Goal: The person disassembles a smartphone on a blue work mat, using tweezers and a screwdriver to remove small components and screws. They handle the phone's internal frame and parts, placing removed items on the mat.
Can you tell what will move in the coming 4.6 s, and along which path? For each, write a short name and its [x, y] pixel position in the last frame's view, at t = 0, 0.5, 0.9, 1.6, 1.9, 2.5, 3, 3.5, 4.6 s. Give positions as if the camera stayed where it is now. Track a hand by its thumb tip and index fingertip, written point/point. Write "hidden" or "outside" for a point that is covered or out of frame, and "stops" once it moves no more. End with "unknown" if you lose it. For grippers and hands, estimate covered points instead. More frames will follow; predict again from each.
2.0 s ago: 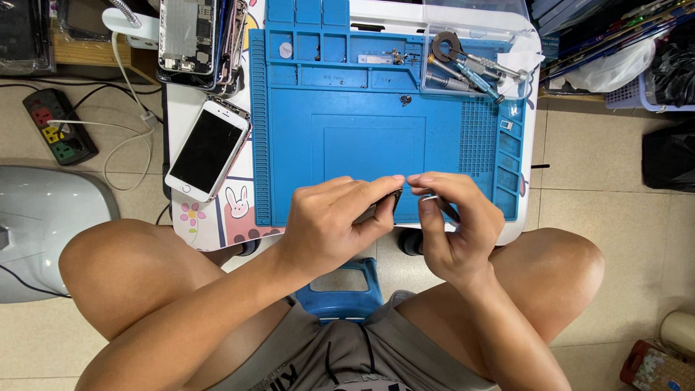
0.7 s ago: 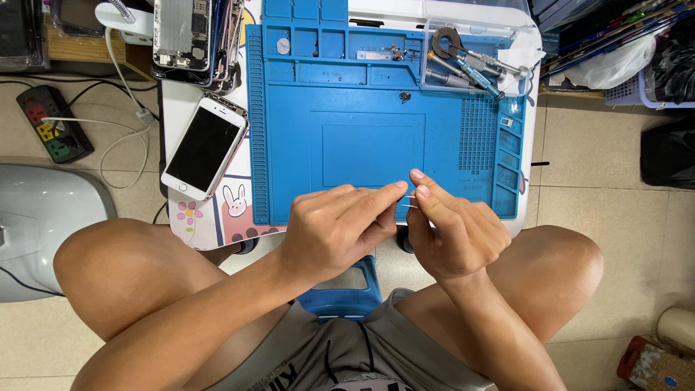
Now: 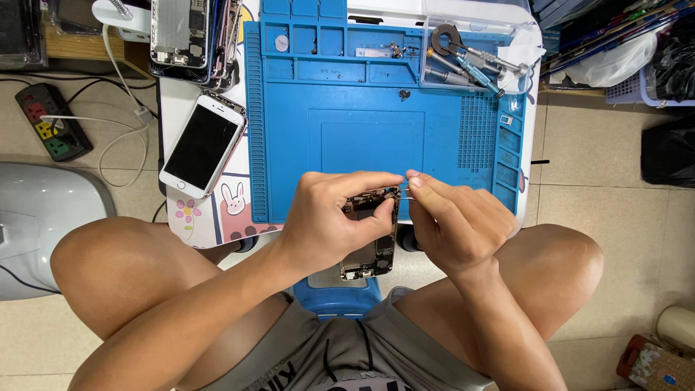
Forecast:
open smartphone frame: [368, 232] [367, 232] [364, 225] [362, 206] [369, 191] [362, 198] [373, 208] [371, 211] [360, 212]
curved metal tweezers: [419, 197] [445, 181] [471, 143] [480, 161] stops
left hand: [388, 198]/[403, 180] [386, 194]/[398, 172] [384, 178]/[394, 156] [377, 157]/[367, 142] [377, 154]/[374, 148] [367, 158]/[364, 158] [374, 152]/[375, 159] [375, 161]/[370, 162] [363, 166]/[362, 166]
right hand: [421, 177]/[410, 184] [436, 167]/[426, 167] [461, 135]/[460, 132] [384, 204]/[381, 226] [383, 198]/[384, 212] [383, 204]/[376, 210] [393, 206]/[384, 219] [391, 210]/[381, 221] [381, 216]/[373, 226]

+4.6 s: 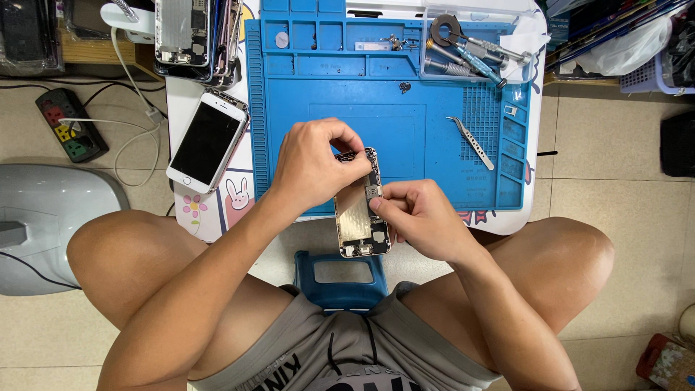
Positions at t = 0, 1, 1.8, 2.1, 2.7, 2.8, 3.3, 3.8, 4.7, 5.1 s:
open smartphone frame: [359, 203] [368, 176] [371, 167] [391, 154] [411, 146] [418, 141] [413, 165] [403, 170] stops
curved metal tweezers: [474, 143] [474, 143] [474, 143] [474, 143] [474, 143] [474, 143] [474, 143] [472, 142] [450, 105] [415, 83]
left hand: [361, 156]/[360, 157] [358, 129]/[360, 137] [336, 130]/[339, 126] [339, 130]/[340, 125] [338, 137]/[342, 131] [337, 139]/[342, 129] [349, 145]/[359, 143] [346, 150]/[357, 145] [357, 141]/[355, 141] [353, 136]/[352, 142]
right hand: [381, 207]/[373, 217] [381, 178]/[389, 192] [392, 173]/[392, 173] [405, 160]/[401, 158] [425, 152]/[422, 147] [438, 148]/[433, 143] [430, 171]/[433, 175] [455, 140]/[466, 140] [442, 105]/[461, 90] [405, 89]/[406, 88]

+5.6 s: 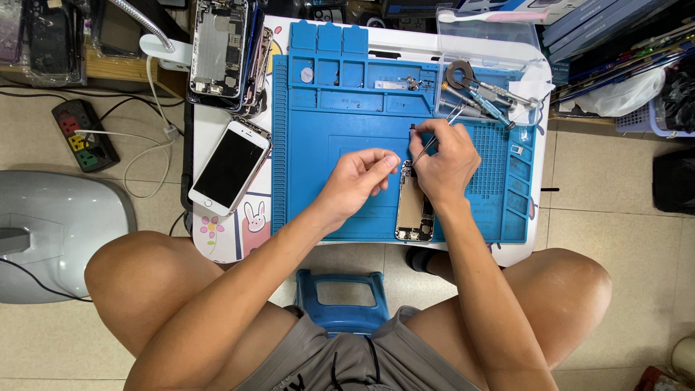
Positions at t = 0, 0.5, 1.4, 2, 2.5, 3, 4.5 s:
curved metal tweezers: [435, 137] [452, 150] [404, 164] [402, 164] [452, 175] [521, 270] [503, 231]
small silver camera module: [395, 160] [393, 156] [363, 158] [362, 159] [386, 161] [427, 233] [415, 214]
left hand: [393, 158]/[401, 164] [388, 152]/[399, 165] [368, 187]/[363, 177] [361, 164]/[360, 159] [384, 165]/[388, 163] [422, 236]/[428, 244] [408, 214]/[418, 217]
right hand: [418, 132]/[420, 133] [458, 138]/[442, 108] [388, 159]/[391, 155] [388, 154]/[387, 158] [423, 155]/[420, 158] [429, 233]/[431, 226] [443, 211]/[439, 200]

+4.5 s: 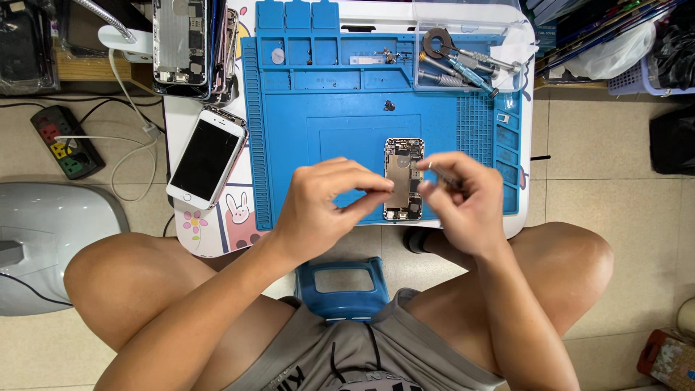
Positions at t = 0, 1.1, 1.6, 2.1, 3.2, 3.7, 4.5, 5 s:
curved metal tweezers: [447, 179] [417, 170] [420, 151] [414, 155] [408, 160] [407, 159] stops
small silver camera module: [392, 188] [392, 171] [395, 158] [389, 164] [385, 148] [384, 151] [381, 148] [379, 149]
left hand: [385, 189]/[395, 190] [398, 180]/[395, 169] [393, 162]/[394, 152] [386, 163]/[390, 163] [382, 149]/[389, 148] [378, 153]/[388, 158] [379, 151]/[385, 145] [377, 149]/[383, 146]
right hand: [424, 185]/[420, 174] [392, 171]/[383, 168] [400, 157]/[397, 160] [392, 162]/[392, 167] [388, 155]/[387, 154] [391, 157]/[384, 154] [385, 151]/[378, 145] [384, 152]/[379, 145]

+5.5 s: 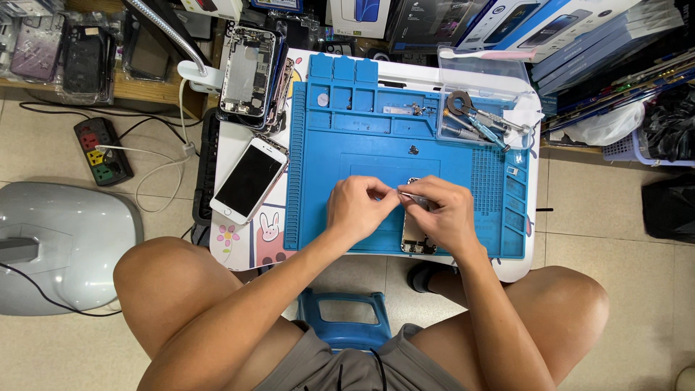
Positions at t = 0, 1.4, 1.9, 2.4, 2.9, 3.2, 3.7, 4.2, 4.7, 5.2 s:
curved metal tweezers: [419, 200] [442, 153] [442, 153] [437, 156] [433, 158] [434, 158] [427, 157] [426, 157] [425, 158] [438, 151]
small silver camera module: [397, 191] [424, 141] stops
left hand: [393, 192]/[393, 193] [367, 208]/[374, 196] stops
right hand: [403, 195]/[397, 193] [430, 145]/[428, 142] [429, 143]/[428, 143] [425, 150]/[422, 149] [426, 155]/[420, 148] [428, 155]/[422, 146] [414, 153]/[414, 147] [418, 156]/[419, 153] [416, 155]/[415, 151] [430, 150]/[430, 149]

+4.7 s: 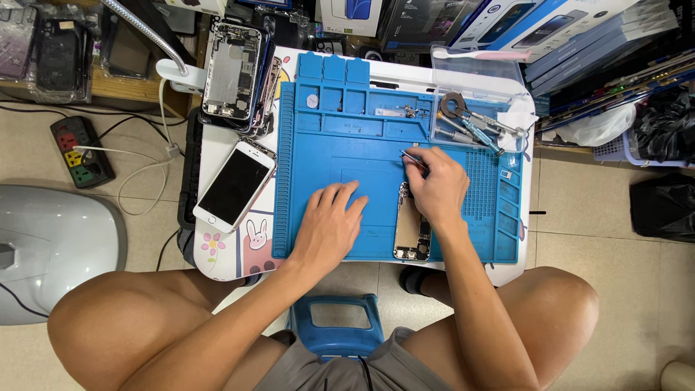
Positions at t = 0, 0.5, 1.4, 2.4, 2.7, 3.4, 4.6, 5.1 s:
curved metal tweezers: [417, 162] [430, 155] [428, 155] [431, 160] [431, 160] [430, 159] [428, 159] [448, 162]
right hand: [408, 159]/[407, 154] [422, 154]/[422, 152] [423, 154]/[424, 152] [419, 156]/[422, 152] [422, 157]/[423, 150] [418, 156]/[421, 148] [414, 154]/[418, 150] [443, 147]/[430, 145]

